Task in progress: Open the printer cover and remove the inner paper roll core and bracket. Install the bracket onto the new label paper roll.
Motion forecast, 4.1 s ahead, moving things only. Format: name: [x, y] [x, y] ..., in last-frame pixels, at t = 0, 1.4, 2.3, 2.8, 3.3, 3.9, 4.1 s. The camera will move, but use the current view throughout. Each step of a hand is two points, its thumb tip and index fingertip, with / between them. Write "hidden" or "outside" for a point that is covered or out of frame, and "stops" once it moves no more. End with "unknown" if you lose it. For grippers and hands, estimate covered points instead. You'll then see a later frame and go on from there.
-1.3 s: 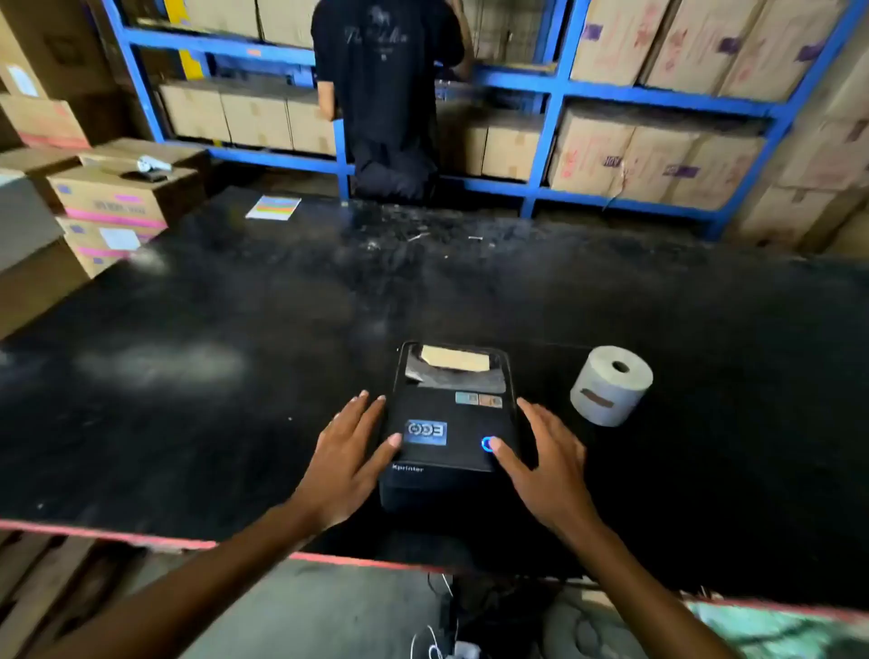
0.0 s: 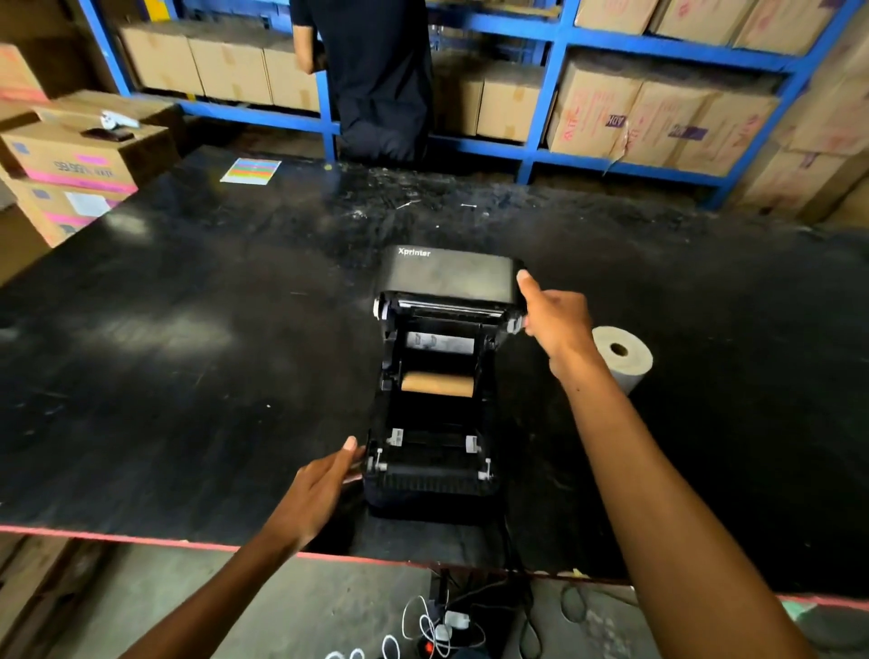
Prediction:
brown cardboard core: [437, 385] [525, 372] [639, 451] [595, 422] [594, 440] [596, 447] [596, 447]
black roll spindle bracket: [477, 387] [566, 373] [671, 452] [672, 440] [624, 473] stops
black bracket end plate: hidden [494, 364] [592, 414] [601, 408] [611, 401] stops
strip of brown tape: [591, 381] [591, 381] [591, 381] [591, 381] [591, 381] [602, 366] [605, 360]
left hand: [354, 444]/[373, 449] [485, 391]/[485, 358] [561, 423]/[559, 408] [586, 428]/[578, 411] [588, 454]/[576, 433] [571, 345]/[595, 367] [578, 349]/[592, 373]
right hand: [521, 269]/[523, 314] [558, 384]/[571, 359] [677, 458]/[674, 444] [704, 450]/[705, 438] [647, 469]/[646, 450] [594, 376]/[609, 351] [615, 358]/[625, 351]

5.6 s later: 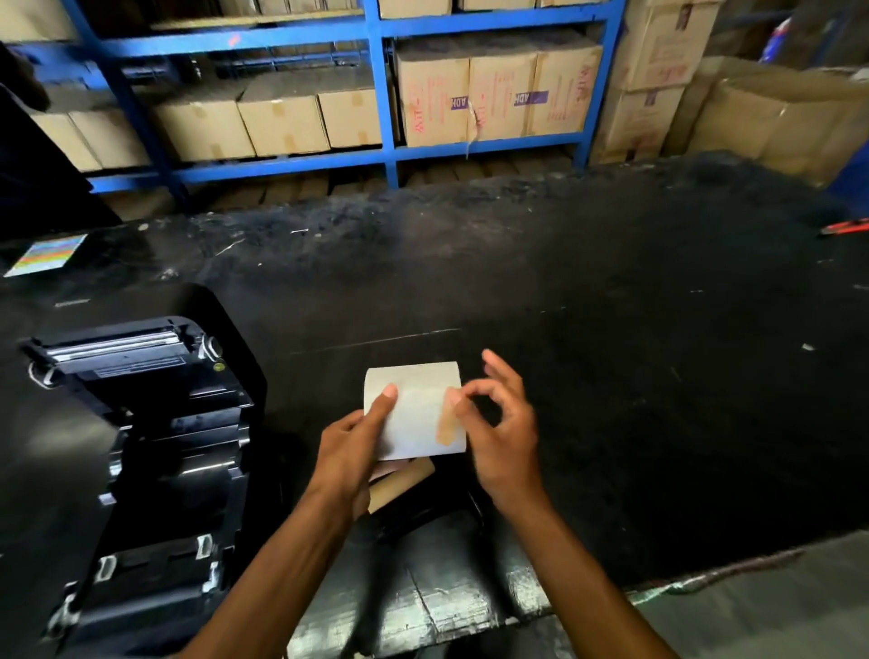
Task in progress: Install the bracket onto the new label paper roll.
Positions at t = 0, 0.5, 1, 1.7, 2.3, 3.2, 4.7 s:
black roll spindle bracket: [428, 510] [428, 510] [428, 510] [455, 377] [420, 390] hidden hidden
white label paper roll: [414, 410] [383, 435] [370, 442] [362, 407] [369, 403] [426, 367] [395, 411]
strip of brown tape: [448, 417] [518, 508] stops
left hand: [397, 390]/[406, 416] [356, 423]/[369, 437] [335, 431]/[349, 436] [316, 406]/[337, 403] [336, 397]/[346, 391] [358, 342]/[385, 361] [325, 434]/[330, 421]
right hand: [446, 397]/[454, 402] [504, 492]/[518, 482] [447, 488]/[462, 486] [503, 365]/[510, 356] [429, 394]/[421, 365] [451, 340]/[438, 334] [421, 388]/[416, 371]

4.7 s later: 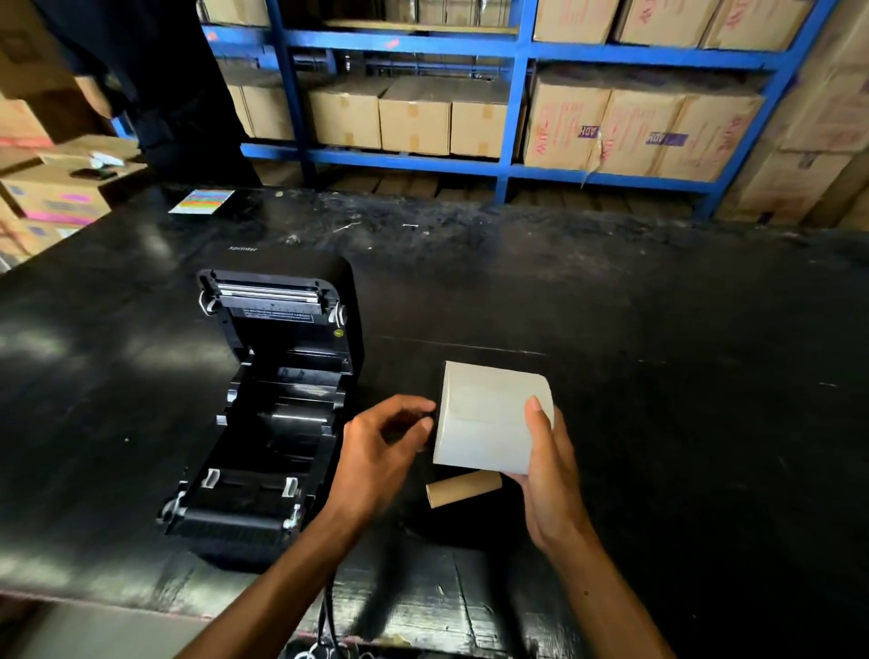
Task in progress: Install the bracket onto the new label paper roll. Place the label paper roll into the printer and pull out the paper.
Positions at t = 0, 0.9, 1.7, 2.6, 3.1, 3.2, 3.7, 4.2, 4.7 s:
white label paper roll: [493, 417] [255, 390] [262, 409] [266, 417] [264, 417] [263, 419] stops
left hand: [426, 419]/[434, 409] [224, 381]/[234, 393] [231, 413]/[238, 415] [229, 428]/[223, 432] [230, 439]/[208, 452] [231, 441]/[208, 450] [226, 449]/[222, 460] [222, 461]/[201, 476] [211, 457]/[187, 472]
right hand: [529, 404]/[520, 385] [270, 377]/[300, 344] [274, 414]/[310, 379] [284, 433]/[307, 423] [294, 454]/[294, 467] [295, 454]/[291, 464] [293, 470]/[289, 476] [293, 466]/[283, 471] [290, 463]/[285, 472]

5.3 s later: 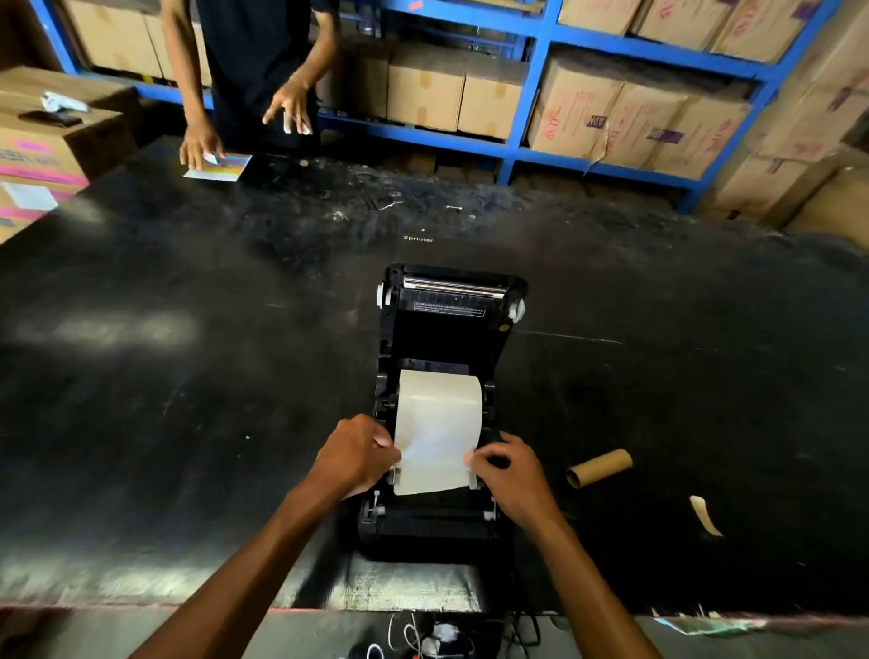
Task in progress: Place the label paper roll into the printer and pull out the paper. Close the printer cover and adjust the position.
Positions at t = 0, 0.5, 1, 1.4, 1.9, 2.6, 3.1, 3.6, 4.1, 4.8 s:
white label paper roll: [439, 420] [436, 420] [438, 420] [438, 421] [437, 424] [440, 425] [440, 431] [442, 442] [435, 571] [435, 571]
left hand: [389, 453]/[378, 469] [386, 448]/[378, 468] [388, 456]/[379, 472] [391, 451]/[381, 467] [383, 452]/[390, 467] [412, 469]/[409, 457] [414, 543]/[413, 543] [398, 607]/[403, 607] [357, 500]/[370, 538] [334, 477]/[361, 517]
right hand: [465, 454]/[467, 469] [463, 459]/[463, 469] [472, 463]/[469, 475] [471, 461]/[471, 475] [468, 469]/[472, 472] [464, 498]/[458, 499] [463, 545]/[456, 543] [455, 607]/[445, 605] [482, 460]/[476, 425] [511, 366]/[507, 360]

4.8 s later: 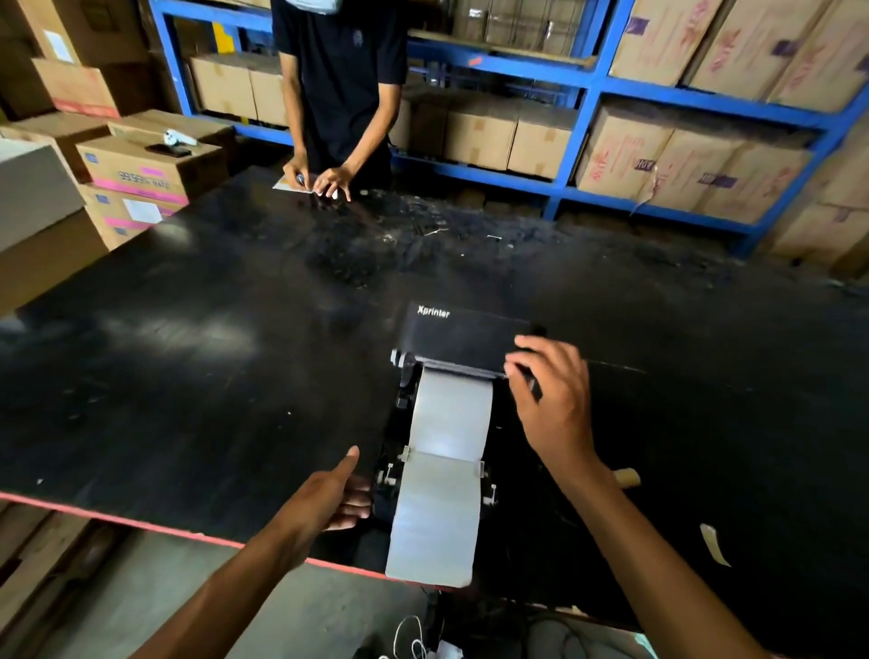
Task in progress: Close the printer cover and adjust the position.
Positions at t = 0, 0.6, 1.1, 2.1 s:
black label printer with hinged cover: [451, 414] [448, 429] stops
left hand: [356, 445]/[375, 486] [377, 438]/[352, 450] [380, 457]/[383, 487] [378, 457]/[383, 482]
right hand: [513, 360]/[511, 356] [479, 499]/[530, 434] [513, 487]/[505, 483] [517, 488]/[504, 483]

